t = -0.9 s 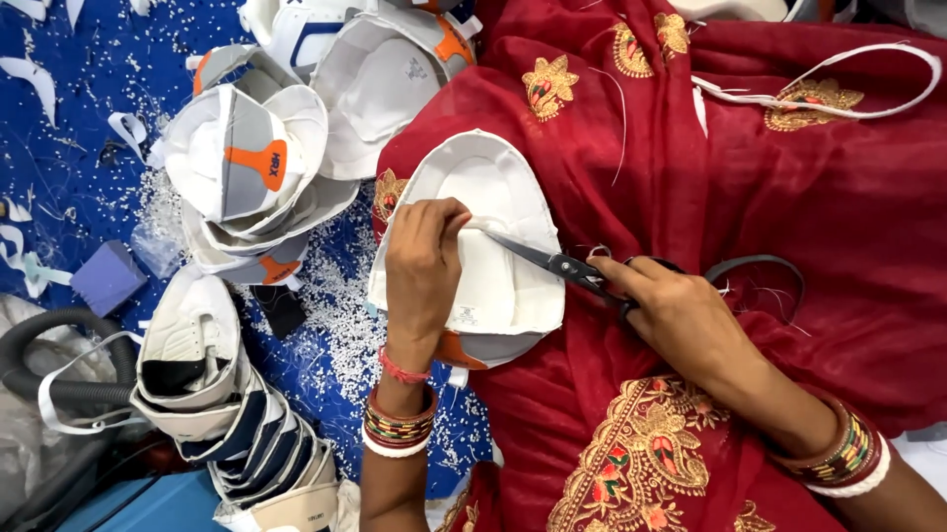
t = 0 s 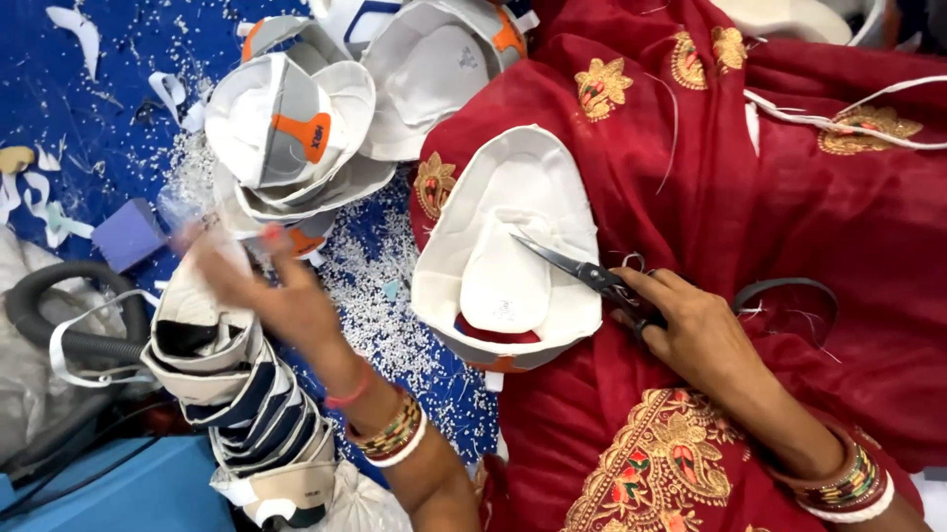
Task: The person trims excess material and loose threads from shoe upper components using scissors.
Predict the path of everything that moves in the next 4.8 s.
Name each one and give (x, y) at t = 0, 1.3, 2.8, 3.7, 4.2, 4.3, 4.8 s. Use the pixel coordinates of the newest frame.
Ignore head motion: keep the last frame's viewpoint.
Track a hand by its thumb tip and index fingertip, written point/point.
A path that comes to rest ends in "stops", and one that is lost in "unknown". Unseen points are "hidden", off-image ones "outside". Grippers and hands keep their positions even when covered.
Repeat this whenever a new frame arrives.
white and grey shoe upper: (507, 248) (512, 240) (517, 232) (605, 218) (613, 216) stops
black scissors: (595, 276) (673, 270) (713, 240) (801, 216) (812, 217) stops
left hand: (281, 239)/(206, 241) (527, 368)/(511, 338) (425, 277)/(454, 230) (529, 300)/(497, 234) (546, 300)/(505, 237) (549, 299)/(508, 238) (550, 290)/(511, 232)
right hand: (639, 320)/(618, 265) (675, 321)/(688, 268) (632, 327)/(670, 263) (707, 289)/(748, 243) (714, 286)/(763, 245) (715, 285)/(764, 245) (721, 283)/(768, 244)

